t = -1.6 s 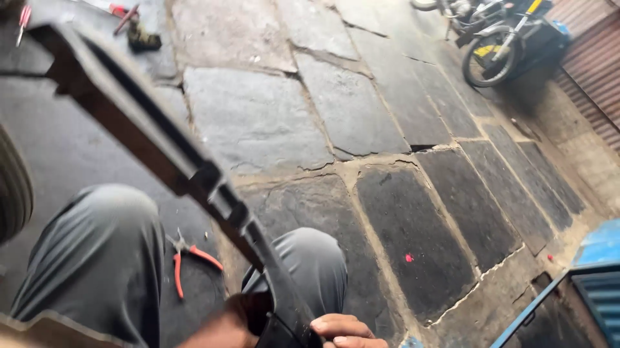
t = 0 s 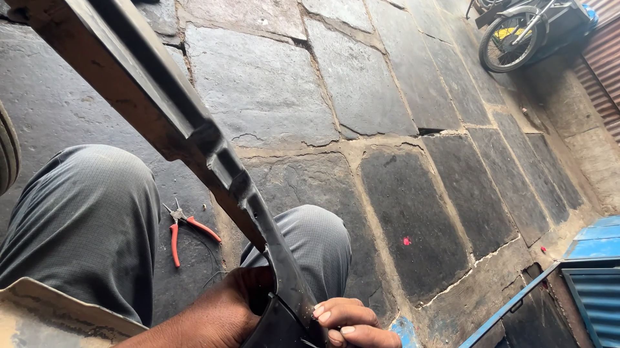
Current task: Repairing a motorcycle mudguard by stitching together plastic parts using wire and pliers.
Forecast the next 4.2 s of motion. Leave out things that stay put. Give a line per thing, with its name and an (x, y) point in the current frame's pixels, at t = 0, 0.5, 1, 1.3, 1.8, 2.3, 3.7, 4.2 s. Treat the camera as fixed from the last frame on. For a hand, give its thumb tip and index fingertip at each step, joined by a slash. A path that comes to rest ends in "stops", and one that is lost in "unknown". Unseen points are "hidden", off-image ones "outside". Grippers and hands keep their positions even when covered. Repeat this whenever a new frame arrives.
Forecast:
thin stitching wire: (310, 341) (316, 342) (317, 343) (318, 343) (321, 345) stops
right hand: (333, 329)/(356, 326) (331, 323)/(337, 316) (333, 324)/(331, 320) (335, 323)/(331, 322) (330, 322)/(337, 316) stops

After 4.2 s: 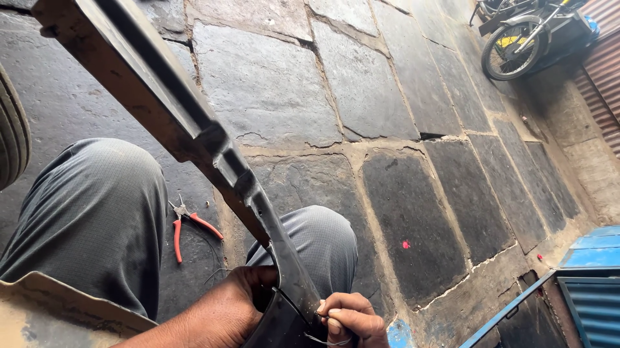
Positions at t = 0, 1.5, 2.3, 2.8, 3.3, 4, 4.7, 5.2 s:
black plastic mudguard: (227, 166) (235, 168) (235, 173) (241, 171) (218, 192) (206, 197) (206, 191) (209, 195)
thin stitching wire: (324, 341) (319, 336) (315, 330) (339, 319) (334, 327) (327, 320) stops
left hand: (291, 327)/(301, 295) (264, 246)/(291, 268) (302, 280)/(305, 273) (310, 299)/(297, 269) outside/(292, 316) (301, 315)/(292, 258) (304, 312)/(281, 253) (306, 312)/(290, 256)
right hand: (329, 320)/(336, 313) (331, 316)/(331, 305) (318, 306)/(321, 299) (358, 313)/(361, 314) (339, 325)/(353, 325) (335, 316)/(344, 312) (330, 315)/(338, 313) (329, 320)/(333, 319)

